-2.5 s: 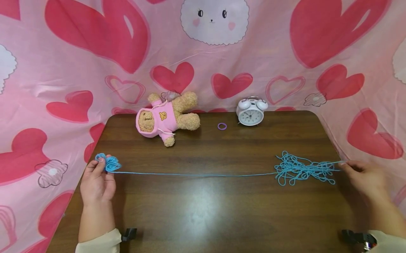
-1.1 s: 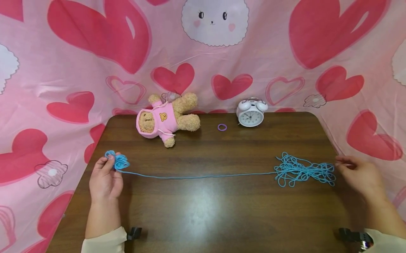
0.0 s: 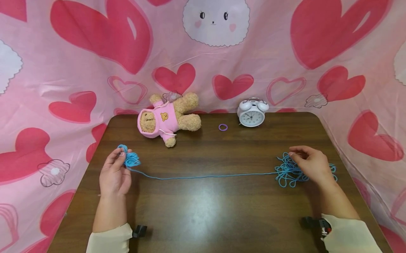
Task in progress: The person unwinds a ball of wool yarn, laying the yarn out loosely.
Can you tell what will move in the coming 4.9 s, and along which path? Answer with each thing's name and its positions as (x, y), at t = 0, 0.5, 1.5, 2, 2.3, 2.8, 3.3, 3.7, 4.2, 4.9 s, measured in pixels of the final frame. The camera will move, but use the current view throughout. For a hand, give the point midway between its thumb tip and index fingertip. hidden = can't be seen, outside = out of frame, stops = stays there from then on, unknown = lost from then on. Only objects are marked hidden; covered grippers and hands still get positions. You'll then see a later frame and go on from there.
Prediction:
blue wool yarn: (131, 159) (139, 159) (160, 158) (170, 156) (175, 155) (178, 155) (176, 154) (170, 154) (163, 154) (154, 155)
left hand: (120, 150) (128, 149) (151, 149) (162, 149) (167, 148) (170, 148) (168, 148) (161, 149) (154, 150) (144, 151)
right hand: (292, 152) (270, 152) (221, 163) (198, 171) (185, 173) (175, 174) (178, 174) (186, 175) (200, 170) (226, 163)

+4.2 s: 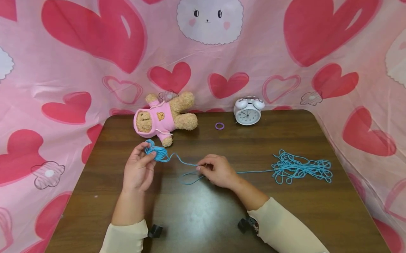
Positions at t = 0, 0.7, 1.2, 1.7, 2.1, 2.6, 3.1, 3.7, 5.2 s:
blue wool yarn: (159, 153) (150, 154) (144, 154) (141, 157) (138, 158) (134, 159) (128, 159) (124, 161) (125, 164)
left hand: (150, 149) (140, 151) (134, 151) (130, 151) (127, 152) (122, 152) (115, 154) (111, 155) (108, 155)
right hand: (197, 168) (222, 162) (241, 158) (254, 153) (266, 152) (285, 152) (309, 149) (337, 150) (345, 169)

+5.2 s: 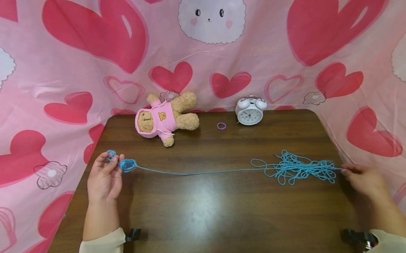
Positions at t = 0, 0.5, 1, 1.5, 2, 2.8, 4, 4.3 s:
blue wool yarn: (126, 164) (130, 163) (134, 161) (139, 160) (145, 157) (152, 151) (153, 151) (153, 155)
left hand: (109, 156) (113, 154) (118, 152) (125, 148) (130, 145) (137, 139) (137, 140) (137, 144)
right hand: (349, 169) (339, 166) (305, 158) (271, 154) (242, 156) (198, 167) (174, 172) (182, 166)

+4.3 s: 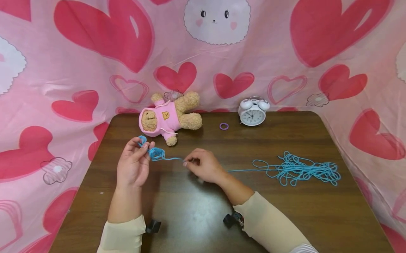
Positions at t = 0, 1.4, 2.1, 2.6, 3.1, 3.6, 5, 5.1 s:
blue wool yarn: (156, 153) (148, 159) (145, 160) (143, 159) (134, 159) (126, 160) stops
left hand: (141, 142) (137, 152) (134, 153) (133, 155) (124, 155) (113, 156) stops
right hand: (184, 165) (247, 147) (285, 150) (310, 150) (341, 155) (369, 158) (359, 173) (356, 172)

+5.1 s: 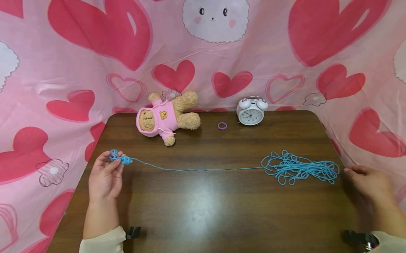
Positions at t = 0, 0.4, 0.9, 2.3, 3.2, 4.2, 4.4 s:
blue wool yarn: (124, 160) (126, 158) (130, 157) (140, 153) (151, 150) (158, 151) (157, 151)
left hand: (112, 156) (114, 155) (119, 153) (131, 148) (142, 145) (149, 147) (148, 146)
right hand: (354, 170) (332, 162) (302, 155) (233, 152) (193, 161) (175, 166) (178, 166)

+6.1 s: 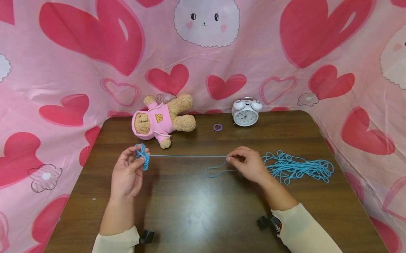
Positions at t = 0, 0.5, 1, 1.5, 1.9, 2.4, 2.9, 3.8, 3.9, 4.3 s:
blue wool yarn: (145, 157) (145, 156) (140, 153) (135, 160) (130, 160) (109, 154) (94, 155) (93, 154) (95, 154) (99, 153)
left hand: (139, 153) (133, 152) (125, 150) (122, 151) (116, 150) (106, 150) (93, 151) (93, 151) (94, 151) (98, 149)
right hand: (228, 159) (246, 157) (269, 159) (292, 160) (312, 161) (330, 164) (335, 170) (341, 173) (339, 172) (310, 163)

